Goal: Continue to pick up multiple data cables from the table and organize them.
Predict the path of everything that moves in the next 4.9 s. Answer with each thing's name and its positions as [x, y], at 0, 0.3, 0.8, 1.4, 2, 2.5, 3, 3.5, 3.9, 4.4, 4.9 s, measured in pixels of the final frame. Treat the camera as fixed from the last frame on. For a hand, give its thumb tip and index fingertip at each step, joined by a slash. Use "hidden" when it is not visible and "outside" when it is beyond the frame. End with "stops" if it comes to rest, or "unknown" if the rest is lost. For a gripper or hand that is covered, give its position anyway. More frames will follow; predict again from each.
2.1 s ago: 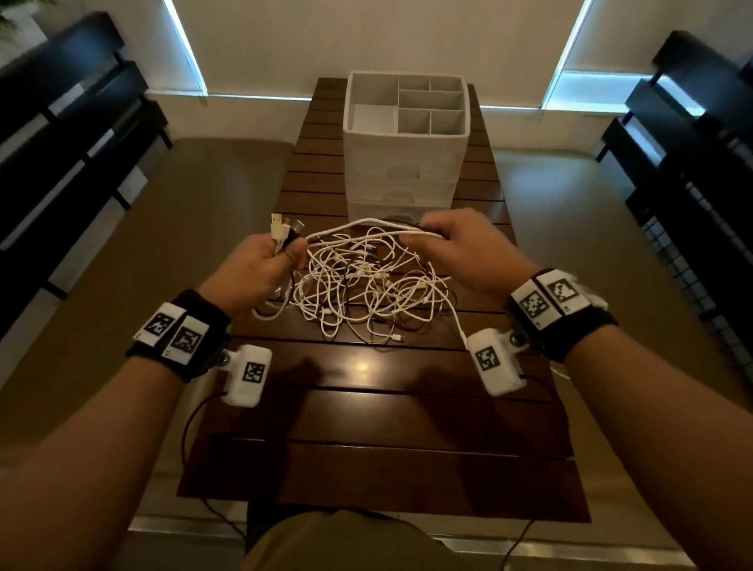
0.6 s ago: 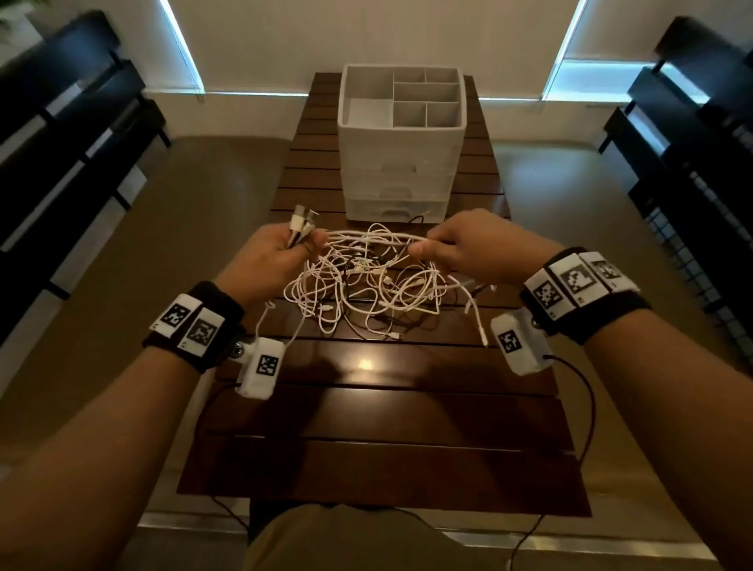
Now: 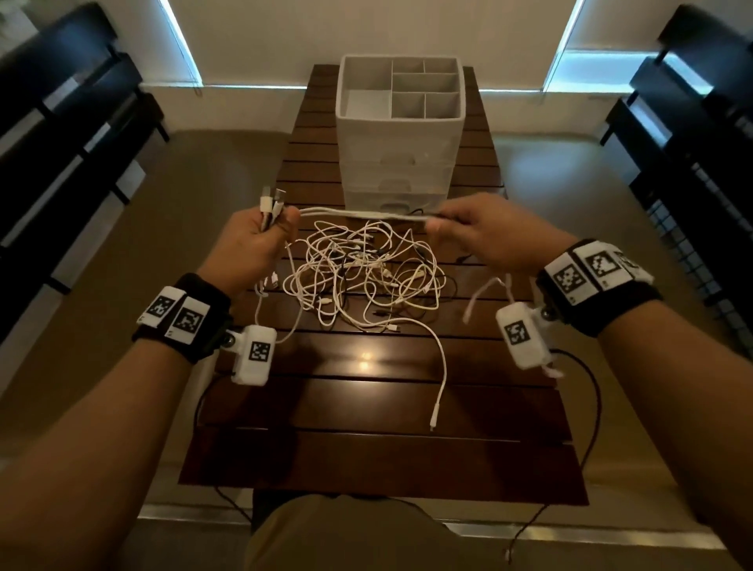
bundle of USB data cables: [318, 213] [358, 279] [259, 238] [237, 250] [276, 278] [292, 286] [257, 215] [293, 226] [264, 205] [348, 255] [357, 270]
white USB cable: hidden hidden hidden hidden hidden [338, 267] [328, 243] [338, 227] [302, 201] [340, 219] [331, 241]
left hand: [300, 209]/[292, 244] [343, 273]/[335, 301] [264, 194]/[278, 236] [243, 206]/[241, 251] [291, 242]/[283, 272] [309, 254]/[329, 273] [270, 181]/[290, 191] [316, 195]/[334, 205] [285, 176]/[304, 186] [377, 241]/[375, 271] [389, 257]/[402, 287]
right hand: [428, 219]/[434, 243] [438, 290]/[465, 304] [454, 308]/[459, 298] [398, 266]/[391, 265] [363, 315]/[364, 315] [347, 275]/[352, 275] [403, 312]/[405, 316] [350, 244]/[358, 257] [438, 280]/[436, 281] [354, 204]/[344, 222] [342, 232]/[337, 232]

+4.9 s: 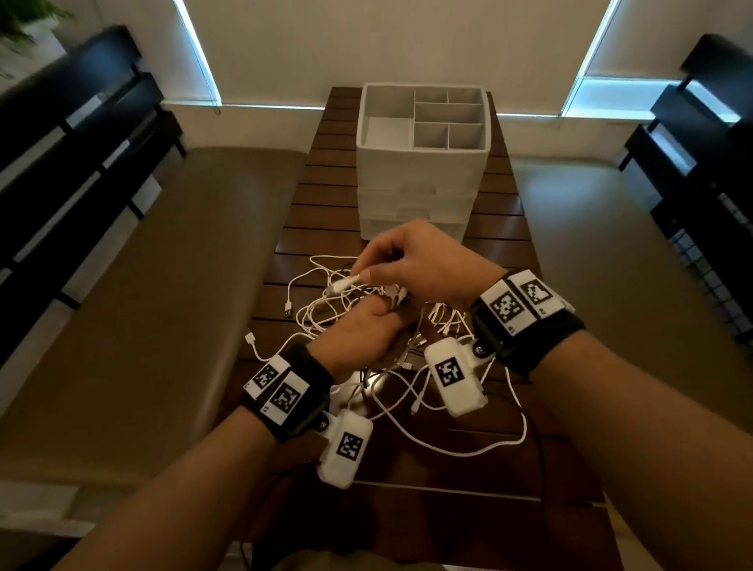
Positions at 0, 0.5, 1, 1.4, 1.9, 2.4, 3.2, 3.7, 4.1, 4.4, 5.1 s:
bundle of USB data cables: [376, 312] [352, 263] [351, 259] [366, 254] [345, 228] [322, 280] [284, 293] [290, 293] [308, 289] [339, 263] [351, 245]
white USB cable: [351, 283] [384, 259] [390, 258] hidden hidden hidden hidden hidden hidden hidden hidden
white USB cable: hidden hidden hidden hidden hidden hidden hidden [428, 320] [422, 216] [377, 277] [397, 263]
left hand: [412, 300]/[424, 332] [374, 243]/[398, 255] [374, 228]/[384, 275] [386, 263]/[392, 277] [370, 186]/[354, 231] [314, 205]/[313, 248] [254, 195]/[246, 238] [297, 250]/[299, 295] [338, 264]/[340, 294] [366, 237]/[387, 252] [381, 227]/[398, 241]
right hand: [363, 275]/[357, 274] [383, 270]/[391, 266] [410, 230]/[406, 239] [375, 224]/[365, 231] [352, 298]/[355, 314] [381, 328]/[405, 354] [438, 364]/[463, 390] [432, 332]/[419, 312] [418, 212]/[417, 231] [384, 305]/[396, 317] [439, 283]/[426, 280]

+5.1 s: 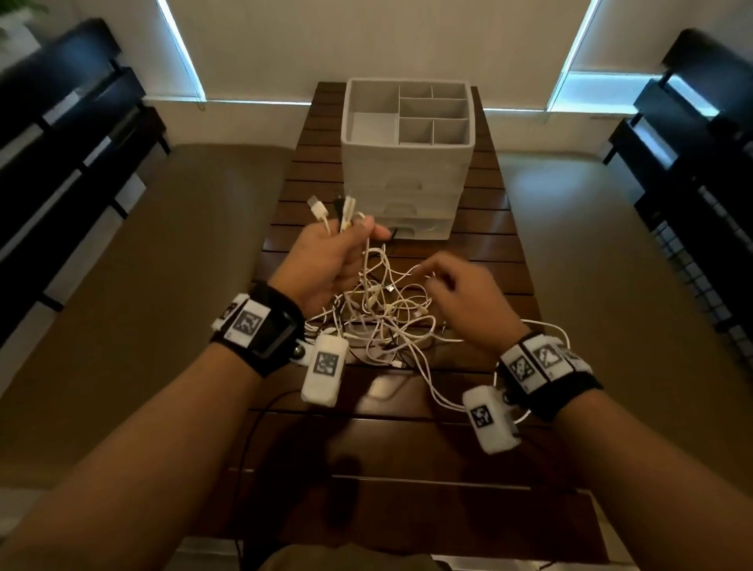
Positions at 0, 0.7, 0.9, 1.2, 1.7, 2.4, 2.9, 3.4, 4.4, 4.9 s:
bundle of USB data cables: [335, 241] [320, 236] [313, 209] [335, 270] [323, 257] [376, 303] [371, 290] [371, 313] [369, 268] [375, 265]
white USB cable: [382, 259] [353, 267] [360, 279] [367, 281] [356, 304] [410, 252] [398, 260] [425, 243] [400, 280] hidden
left hand: [365, 222]/[383, 236] [337, 194]/[372, 209] [340, 185]/[361, 200] [382, 251]/[373, 269] [352, 229]/[350, 251] [416, 310]/[396, 335] [402, 281]/[400, 307] [401, 299]/[407, 323] [402, 249]/[401, 284] [406, 262]/[407, 281]
right hand: [424, 278]/[411, 276] [360, 328]/[365, 338] [378, 315]/[387, 327] [371, 292]/[375, 301] [377, 357]/[390, 363] [389, 226]/[384, 233] [394, 228]/[395, 285] [423, 215]/[409, 217] [389, 283]/[407, 288] [384, 207]/[370, 201]

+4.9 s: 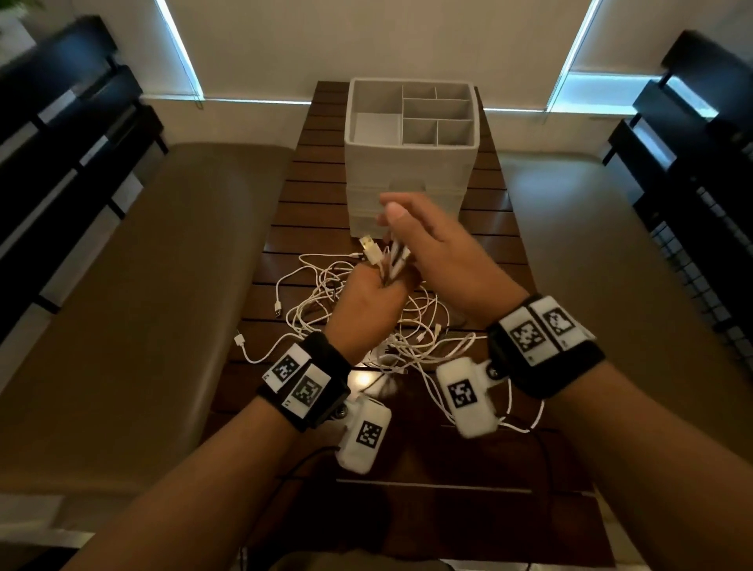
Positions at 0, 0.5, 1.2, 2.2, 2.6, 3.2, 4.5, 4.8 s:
bundle of USB data cables: [382, 268] [375, 280] [331, 252] [237, 247] [255, 252] [374, 282] [283, 269] [296, 282]
thick white cable: hidden hidden hidden [467, 329] [470, 271] [417, 250] [394, 224] [412, 214]
left hand: [414, 266]/[415, 285] [414, 290]/[424, 270] [352, 194]/[336, 240] [246, 178]/[241, 220] [275, 202]/[261, 235] [406, 267]/[405, 310] [315, 238]/[325, 253] [330, 269]/[340, 284]
right hand: [393, 210]/[378, 203] [376, 235]/[365, 251] [350, 308]/[368, 328] [457, 333]/[454, 342] [478, 271]/[475, 287] [428, 218]/[432, 256] [442, 233]/[446, 266] [448, 235]/[443, 258]

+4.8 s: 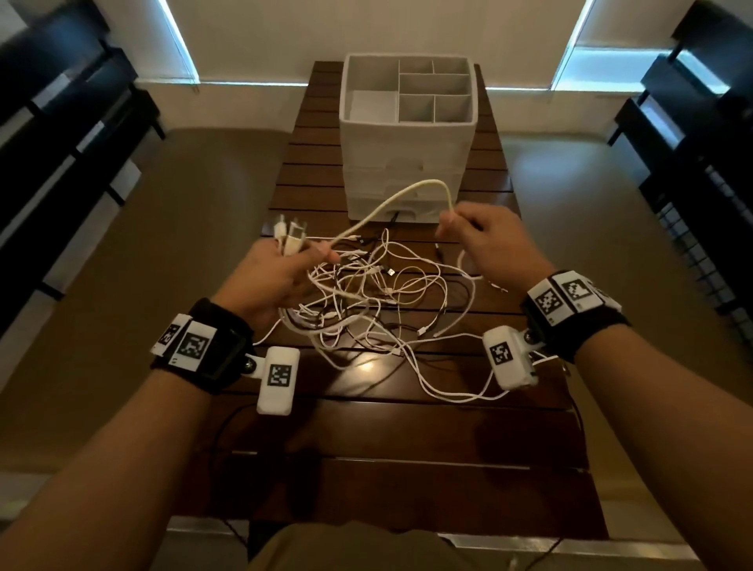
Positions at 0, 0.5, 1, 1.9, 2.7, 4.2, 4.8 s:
bundle of USB data cables: [289, 261] [319, 244] [270, 251] [336, 244] [269, 249] [252, 259] [256, 288]
thick white cable: [406, 191] [396, 208] [361, 212] [415, 228] [458, 322] hidden hidden
left hand: [324, 248]/[334, 263] [358, 215]/[357, 249] [293, 211]/[287, 245] [373, 228]/[359, 264] [268, 201]/[296, 248] [194, 162]/[182, 220] [238, 212]/[248, 273]
right hand: [443, 212]/[438, 236] [391, 274]/[393, 290] [440, 240]/[441, 256] [441, 240]/[439, 246] [491, 299]/[491, 281] [416, 253]/[419, 266] [401, 305]/[416, 311]

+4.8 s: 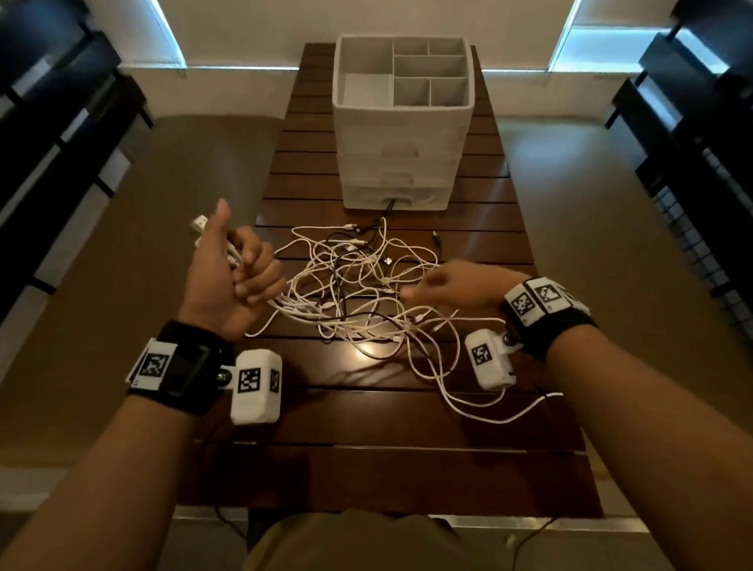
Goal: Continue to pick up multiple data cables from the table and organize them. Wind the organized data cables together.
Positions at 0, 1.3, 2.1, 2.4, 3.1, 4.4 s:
bundle of USB data cables: [253, 280] [268, 296] [302, 244] [294, 229] [308, 233] [300, 223]
white USB cable: hidden hidden [343, 242] [354, 256] [365, 208] [352, 257]
left hand: [231, 202]/[244, 265] [286, 240]/[266, 287] [327, 201]/[350, 221] [318, 193]/[342, 207] [341, 212]/[357, 236] [329, 184]/[347, 195]
right hand: [399, 294]/[414, 300] [367, 314]/[376, 295] [354, 271]/[372, 276] [386, 318]/[400, 322] [379, 201]/[387, 232] [371, 335]/[390, 347]

